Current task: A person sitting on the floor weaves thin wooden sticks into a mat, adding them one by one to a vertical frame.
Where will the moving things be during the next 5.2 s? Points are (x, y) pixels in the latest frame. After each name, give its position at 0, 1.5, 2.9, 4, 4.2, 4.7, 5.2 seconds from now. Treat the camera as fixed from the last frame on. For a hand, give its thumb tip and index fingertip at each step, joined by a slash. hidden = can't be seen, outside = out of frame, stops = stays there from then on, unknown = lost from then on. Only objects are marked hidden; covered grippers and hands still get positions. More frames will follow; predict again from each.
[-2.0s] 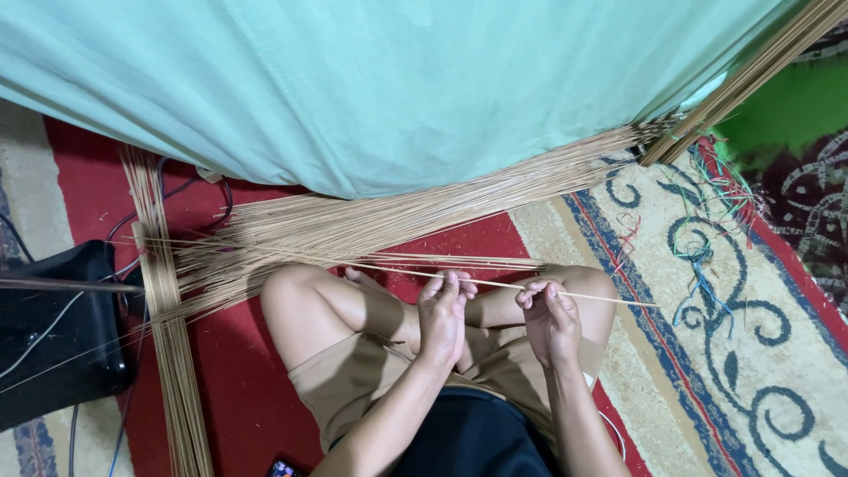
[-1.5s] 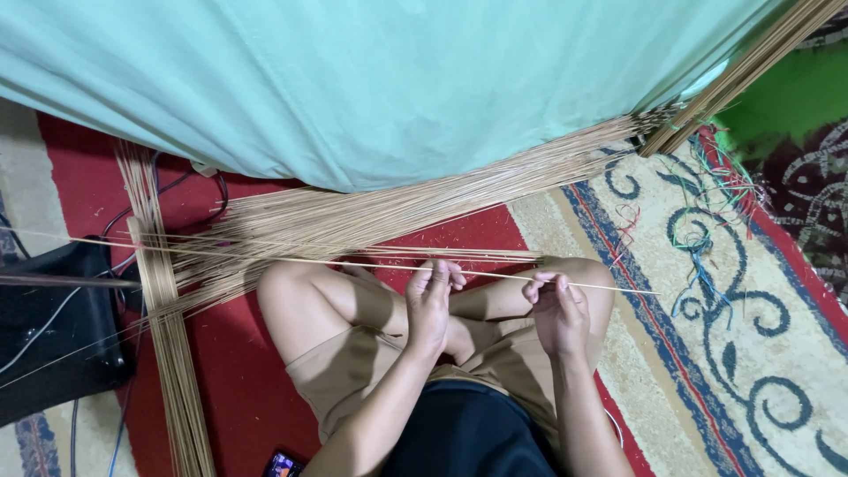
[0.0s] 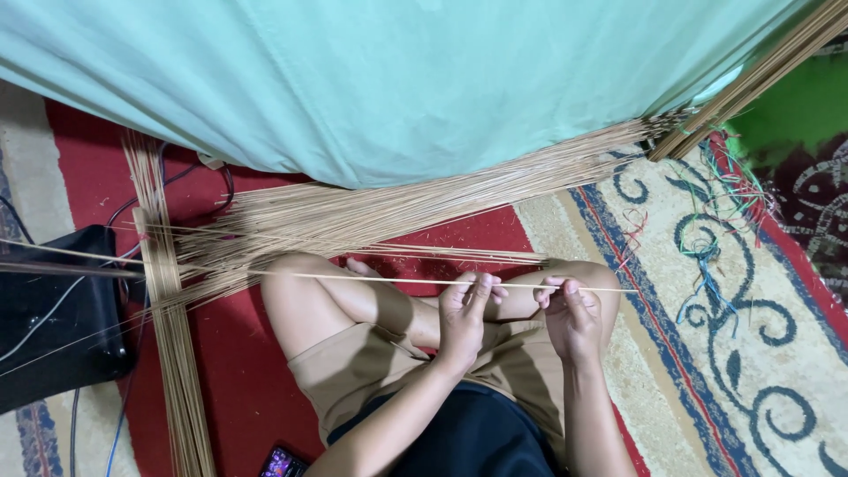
thin wooden stick: (325, 276) (385, 265) (415, 272) (372, 262) (364, 265) (343, 258) (310, 251)
left hand: (488, 274)/(502, 282) (466, 262)/(480, 268) (481, 267)/(494, 272) (487, 273)/(500, 278) (469, 269)/(483, 275) (447, 262)/(461, 269) (466, 275)/(480, 281)
right hand: (573, 285)/(549, 277) (571, 281)/(550, 274) (573, 278)/(556, 279) (537, 287)/(518, 279) (565, 281)/(548, 279) (558, 280)/(538, 276) (538, 284)/(518, 282)

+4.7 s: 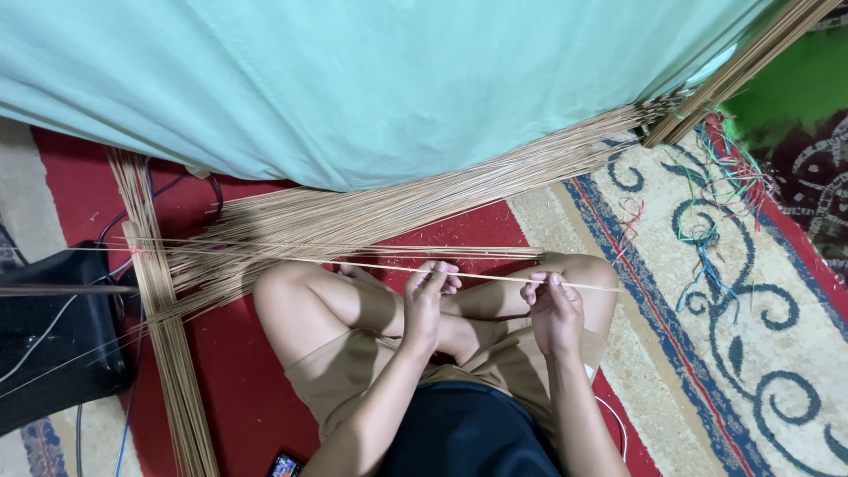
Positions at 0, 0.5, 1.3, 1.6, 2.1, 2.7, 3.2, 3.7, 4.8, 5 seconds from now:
thin wooden stick: (338, 262) (305, 256) (303, 264) (299, 260) (339, 230) (330, 240) hidden hidden hidden hidden
small bunch of wooden sticks: (368, 250) (368, 250) (368, 250) (368, 250) (368, 250) (368, 250) (356, 250) (344, 229) (350, 231) (350, 236)
left hand: (442, 263)/(457, 269) (462, 275)/(476, 281) (466, 271)/(478, 275) (452, 254)/(464, 257) (432, 231)/(439, 233) (430, 241)/(431, 257) (447, 257)/(448, 245) (444, 247)/(451, 239) (464, 238)/(453, 235) (466, 243)/(454, 237)
right hand: (556, 278)/(536, 274) (536, 282)/(516, 281) (533, 281)/(514, 278) (564, 265)/(552, 258) (560, 237)/(551, 231) (537, 243)/(535, 241) (541, 247)/(537, 244) (527, 252)/(526, 249) (555, 210)/(543, 214) (550, 219)/(550, 209)

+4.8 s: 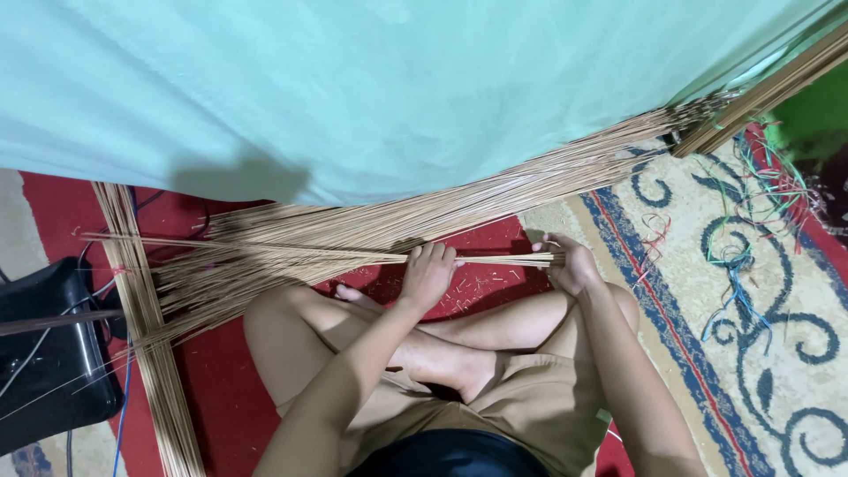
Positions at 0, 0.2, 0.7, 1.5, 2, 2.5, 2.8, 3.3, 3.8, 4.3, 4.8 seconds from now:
small bunch of wooden sticks: (338, 253) (338, 258) (331, 259) (332, 264) (332, 265) (345, 269) stops
thin wooden stick: hidden hidden hidden hidden hidden hidden hidden (444, 238) (484, 200) (441, 225) (356, 281)
left hand: (459, 263)/(447, 259) (462, 268)/(448, 260) (456, 269)/(444, 264) (445, 275)/(443, 271) (446, 276)/(447, 267) (436, 243)/(440, 232) (439, 243)/(440, 233) (428, 242)/(427, 235) (449, 208)/(446, 194) (450, 228)/(407, 220) (472, 302)/(470, 293)
right hand: (559, 233)/(546, 236) (554, 242)/(554, 231) (507, 273)/(507, 268) (515, 282)/(510, 273) (513, 278)/(512, 271) (496, 230)/(497, 214) (493, 222)/(493, 217) (540, 209)/(544, 203) (605, 205)/(617, 209) (623, 253)/(627, 254) (556, 300)/(558, 302)

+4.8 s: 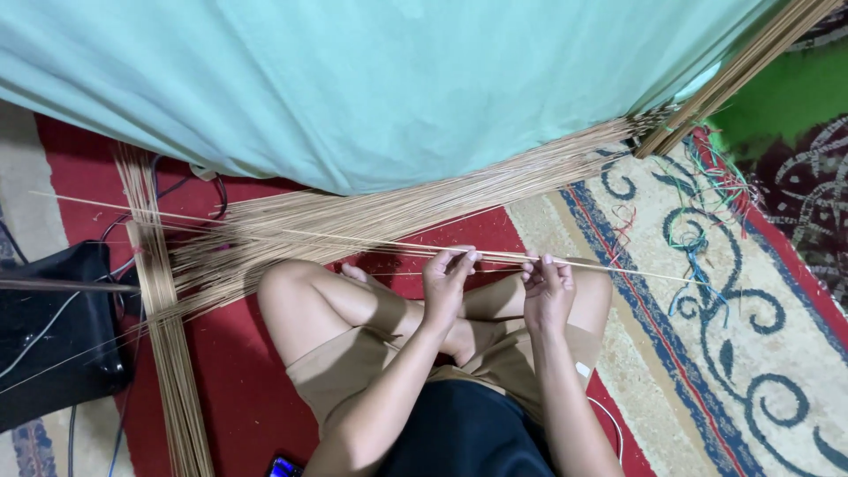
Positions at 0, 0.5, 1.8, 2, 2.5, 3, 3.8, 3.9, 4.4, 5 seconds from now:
thin wooden stick: (371, 241) (378, 241) (411, 262) (409, 261) (383, 260) (384, 267) (394, 252) (397, 252) (383, 258) (376, 256)
left hand: (477, 253)/(475, 247) (463, 255)/(465, 252) (474, 271)/(474, 263) (473, 272)/(472, 262) (485, 273)/(482, 265) (481, 271)/(481, 278) (439, 256)/(449, 257) (426, 253)/(435, 252) (443, 258)/(451, 257) (451, 257)/(456, 255)
right hand: (550, 255)/(551, 258) (548, 264)/(546, 263) (561, 276)/(546, 268) (559, 278)/(545, 269) (554, 276)/(543, 267) (552, 274)/(541, 265) (561, 271)/(548, 263) (575, 268)/(560, 262) (551, 270)/(536, 262) (571, 270)/(555, 263)

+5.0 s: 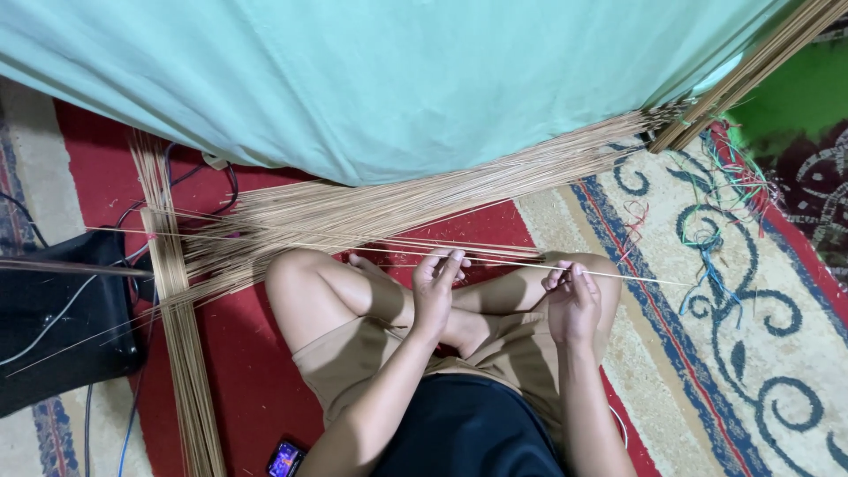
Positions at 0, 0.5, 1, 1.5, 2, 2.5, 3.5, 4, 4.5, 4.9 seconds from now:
thin wooden stick: (384, 250) (372, 242) (368, 251) (362, 242) (350, 238) (388, 253) (441, 255) (429, 259) (411, 260) (406, 255)
left hand: (460, 252)/(464, 251) (456, 249)/(464, 249) (458, 257)/(464, 257) (496, 259)/(499, 257) (486, 259)/(491, 259) (453, 254)/(463, 256) (494, 262)/(499, 262) stops
right hand: (580, 267)/(563, 260) (579, 267)/(558, 260) (584, 271)/(561, 265) (576, 271)/(558, 262) (565, 273)/(548, 269) (547, 265)/(531, 260) (534, 278)/(520, 267) (566, 271)/(556, 263) (600, 265)/(584, 263) (541, 271)/(532, 268)

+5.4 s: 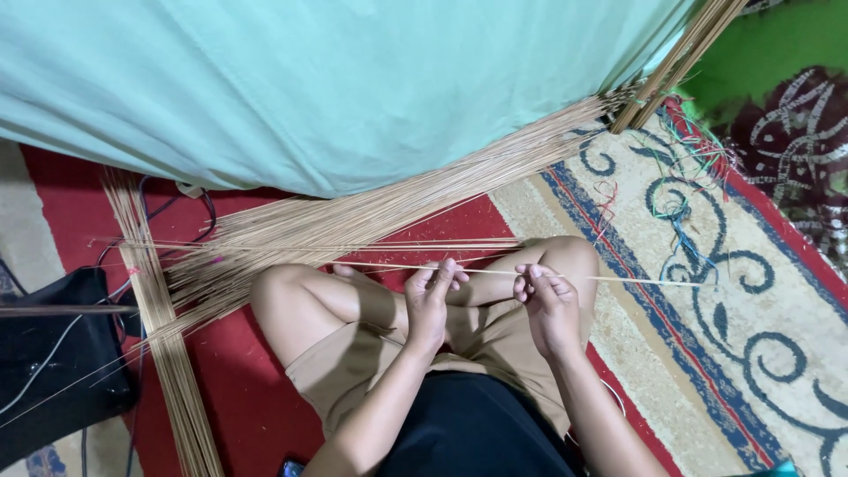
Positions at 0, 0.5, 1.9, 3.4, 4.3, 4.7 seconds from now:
thin wooden stick: (398, 266) (387, 277) (382, 277) (366, 283) (354, 272) (378, 271)
left hand: (451, 259)/(461, 267) (457, 281)/(469, 281) (475, 282)/(482, 281) (460, 284)/(469, 281) (443, 278)/(458, 274) (449, 279)/(464, 275)
right hand: (535, 269)/(519, 267) (557, 297)/(542, 288) (544, 292)/(529, 284) (598, 280)/(584, 276) (568, 282)/(559, 274) (553, 288)/(540, 281)

